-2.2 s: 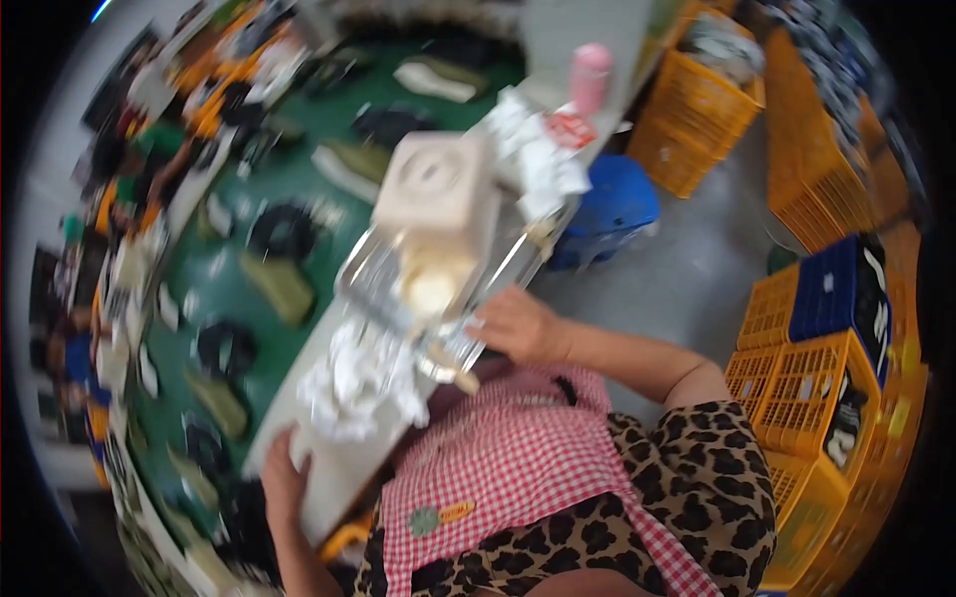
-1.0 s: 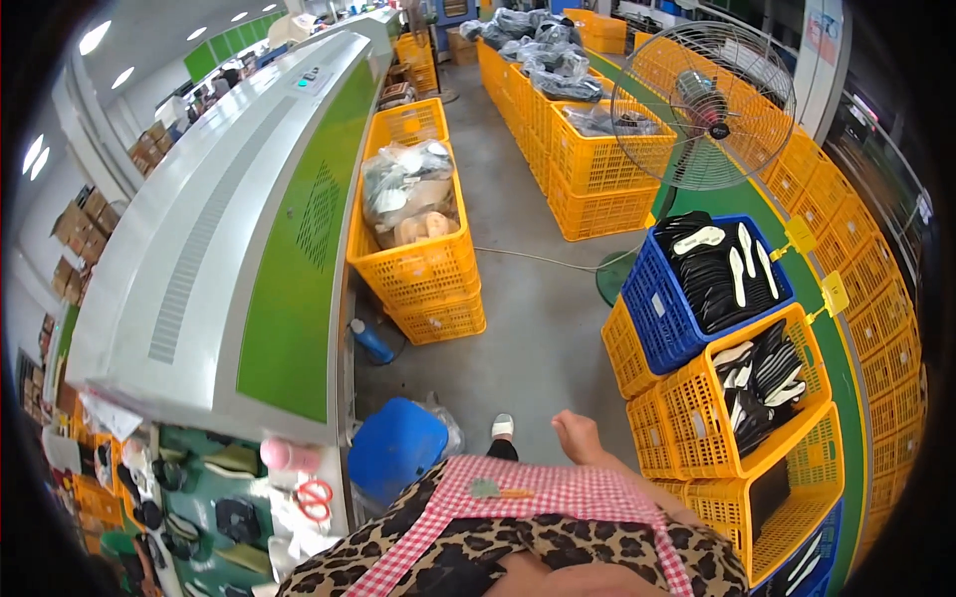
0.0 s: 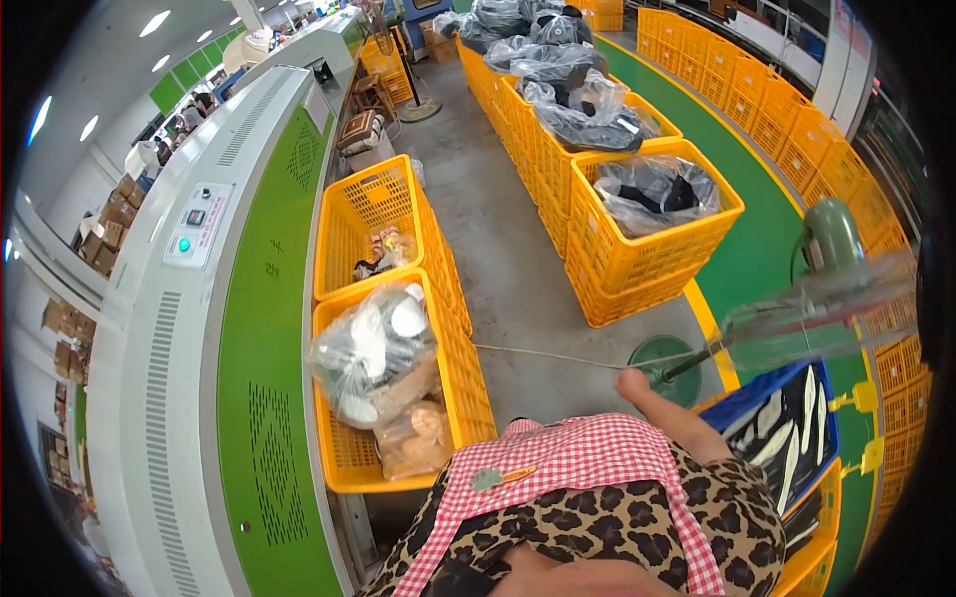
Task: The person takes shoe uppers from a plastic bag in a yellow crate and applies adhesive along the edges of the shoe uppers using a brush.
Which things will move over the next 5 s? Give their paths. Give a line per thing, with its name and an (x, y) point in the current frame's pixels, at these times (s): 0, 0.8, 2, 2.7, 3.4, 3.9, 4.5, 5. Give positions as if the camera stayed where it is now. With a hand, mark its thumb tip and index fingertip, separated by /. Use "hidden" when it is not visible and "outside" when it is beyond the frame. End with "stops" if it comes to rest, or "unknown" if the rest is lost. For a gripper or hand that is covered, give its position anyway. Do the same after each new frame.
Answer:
clear plastic bag of shoe uppers: (515, 52) (515, 52) (515, 52) (501, 47) (498, 45) (496, 46) (492, 48) (507, 58)
left hand: (448, 440)/(456, 436) (425, 242)/(430, 240) (441, 90)/(445, 92) (477, 43)/(481, 40) (483, 43)/(481, 33) (476, 26)/(477, 33) (469, 55)/(472, 55) (485, 48)/(491, 49)
right hand: (617, 380)/(620, 384) (551, 223)/(554, 231) (507, 63)/(508, 63) (521, 30)/(522, 31) (496, 51)/(497, 48) (501, 58)/(503, 55) (515, 46)/(514, 45) (527, 83)/(531, 82)

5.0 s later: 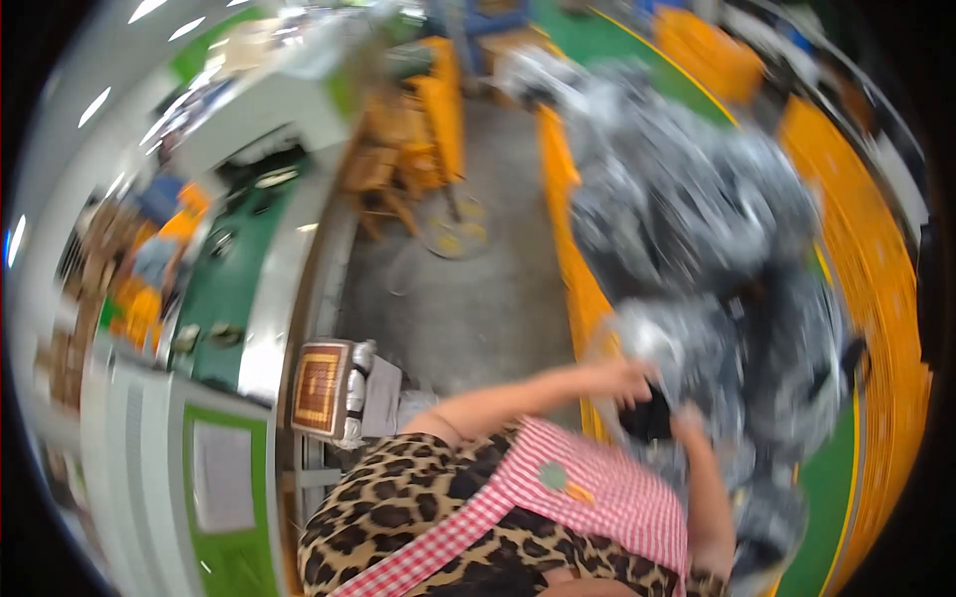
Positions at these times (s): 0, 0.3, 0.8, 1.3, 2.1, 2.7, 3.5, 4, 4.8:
clear plastic bag of shoe uppers: (665, 381) (656, 367) (663, 366) (674, 375) (674, 390) (626, 469) hidden hidden hidden
black mesh shoe upper: hidden hidden hidden hidden (832, 371) (445, 490) outside hidden hidden
black mesh shoe upper: hidden hidden hidden hidden (817, 352) (433, 534) hidden hidden hidden
left hand: (636, 390)/(647, 380) (649, 400)/(659, 394) (662, 408)/(637, 407) (660, 397)/(652, 398) (662, 443)/(672, 425) (400, 531)/(415, 487) outside unknown
right hand: (669, 409)/(675, 396) (666, 416)/(668, 411) (653, 425)/(655, 422) (693, 415)/(698, 416) (885, 376)/(890, 346) (434, 541)/(424, 537) outside unknown

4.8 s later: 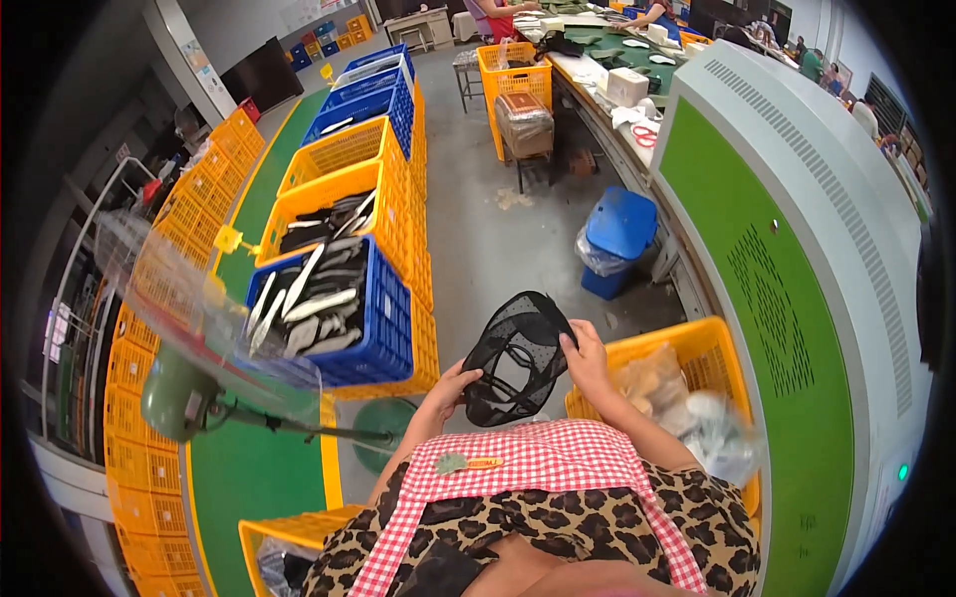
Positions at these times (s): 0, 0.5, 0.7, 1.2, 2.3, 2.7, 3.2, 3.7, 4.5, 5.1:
black mesh shoe upper: (523, 355) (559, 186) (564, 164) (567, 105) (578, 49) (592, 26) (603, 48) (585, 55) (570, 45) (560, 42)
black mesh shoe upper: (512, 366) (490, 242) (480, 195) (507, 106) (592, 82) (590, 55) stops
left hand: (480, 372)/(481, 356) (466, 236)/(468, 233) (464, 186)/(466, 183) (493, 98)/(494, 96) (584, 70)/(588, 70) (607, 57)/(616, 57) (597, 29)/(618, 50) (583, 42)/(594, 55) (585, 42)/(594, 50) (579, 38)/(586, 44)
right hand: (563, 335)/(563, 323) (582, 177)/(580, 170) (581, 159)/(581, 151) (582, 100)/(583, 98) (586, 49)/(592, 51) (598, 26)/(603, 27) (607, 55)/(614, 58) (600, 66)/(608, 69) (579, 60)/(584, 61) (581, 84)/(587, 78)

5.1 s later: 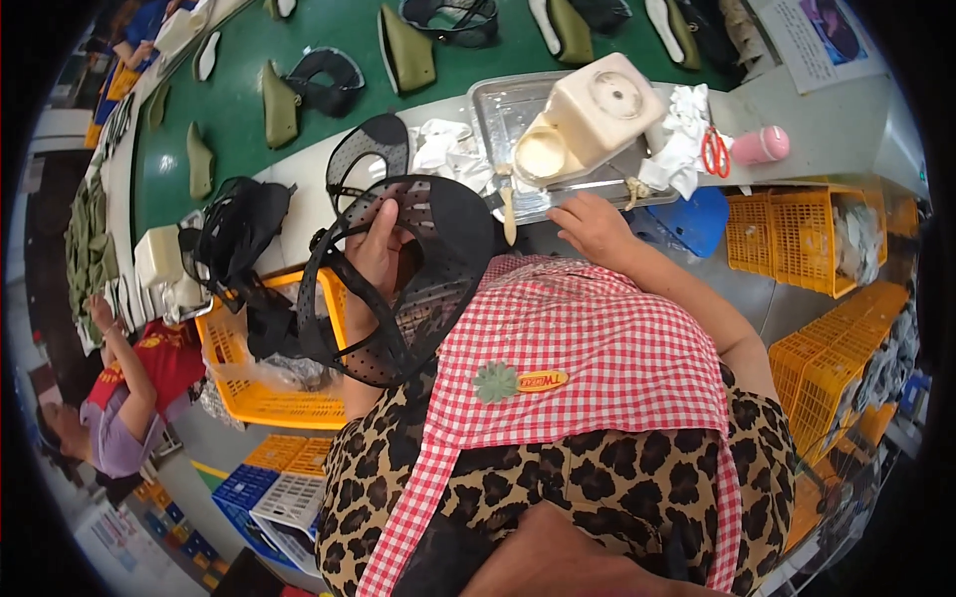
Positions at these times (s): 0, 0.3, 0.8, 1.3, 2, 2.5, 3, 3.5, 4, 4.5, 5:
black mesh shoe upper: (396, 276) (371, 289) (377, 289) (419, 240) (447, 201) (432, 200) (436, 199) (442, 202) (456, 174) (467, 152) (485, 206)
wooden-handled glue brush: (506, 206) (506, 206) (520, 200) (557, 177) (589, 138) (605, 155) (603, 161) (604, 149) (602, 187) (580, 185) (574, 175)
left hand: (381, 201)/(398, 180) (349, 219)/(359, 195) (369, 223)/(378, 193) (451, 194)/(467, 180) (497, 162)/(509, 157) (459, 136)/(473, 124) (454, 135)/(471, 119) (452, 130)/(471, 113) (443, 107)/(449, 88) (430, 89)/(431, 64) (482, 152)/(495, 123)
right hand: (564, 237)/(552, 216) (520, 242)/(506, 233) (516, 199)/(516, 192) (552, 180)/(553, 171) (571, 146)/(565, 134) (587, 158)/(581, 148) (591, 163)/(586, 152) (593, 149)/(584, 137) (587, 191)/(575, 179) (551, 190)/(551, 182) (545, 172)/(548, 162)

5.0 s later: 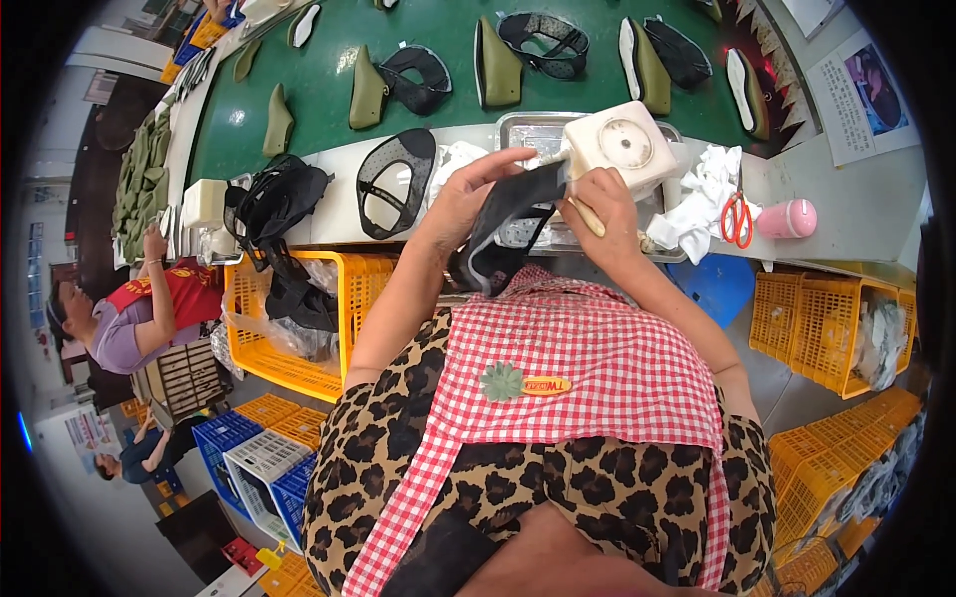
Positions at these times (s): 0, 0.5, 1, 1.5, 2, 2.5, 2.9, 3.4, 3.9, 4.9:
black mesh shoe upper: (505, 224) (500, 230) (497, 218) (475, 194) (465, 200) (455, 243) (439, 229) (463, 193) (483, 197) (504, 216)
wooden-handled glue brush: (584, 210) (563, 217) (577, 190) (579, 227) (575, 230) (554, 217) (556, 213) (559, 205) (574, 223) (579, 219)
left hand: (509, 177)/(528, 154) (506, 194)/(525, 168) (507, 190)/(511, 167) (479, 171)/(490, 159) (469, 184)/(483, 168) (459, 221)/(474, 218) (422, 199)/(442, 193) (436, 156)/(485, 164) (450, 155)/(500, 162) (474, 176)/(531, 165)
right hand: (564, 205)/(568, 196) (553, 212)/(555, 207) (561, 192)/(554, 173) (563, 228)/(560, 216) (565, 231)/(560, 218) (545, 217)/(546, 206) (545, 215)/(548, 205) (551, 205)/(548, 193) (559, 226)/(557, 213) (568, 217)/(567, 207)

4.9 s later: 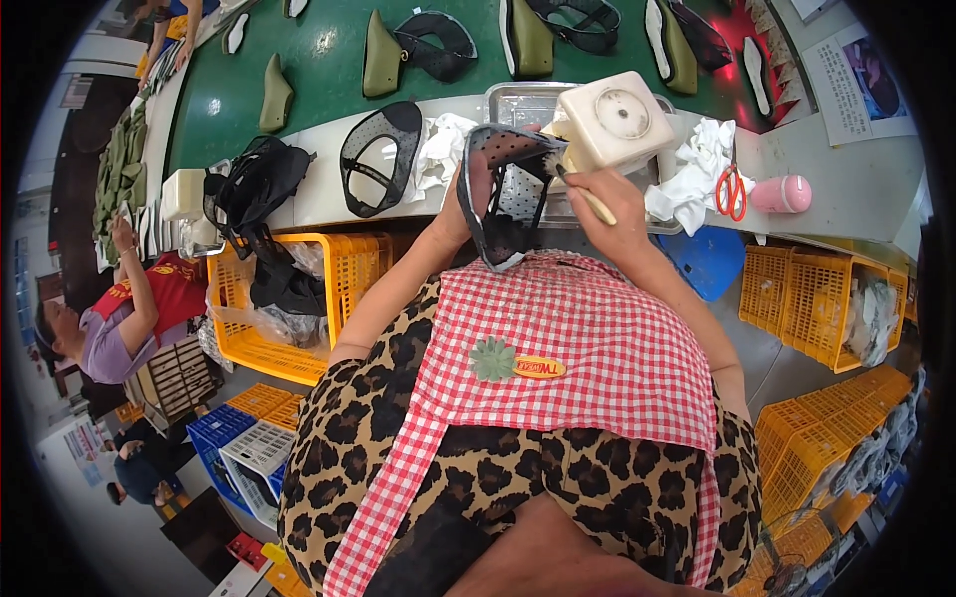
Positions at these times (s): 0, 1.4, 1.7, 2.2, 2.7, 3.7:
black mesh shoe upper: (508, 191) (477, 176) (438, 184) (455, 157) (565, 15) outside
wooden-handled glue brush: (586, 194) (583, 204) (600, 175) (586, 140) (683, 47) (722, 14)
left hand: (476, 149)/(534, 138) (430, 156)/(500, 103) (382, 155)/(454, 114) (425, 106)/(482, 98) (531, 71)/(542, 67) (636, 101)/(648, 65)
right hand: (574, 192)/(574, 181) (571, 208)/(562, 198) (596, 181)/(580, 166) (565, 172)/(563, 130) (654, 45)/(663, 30) (700, 0)/(719, 6)

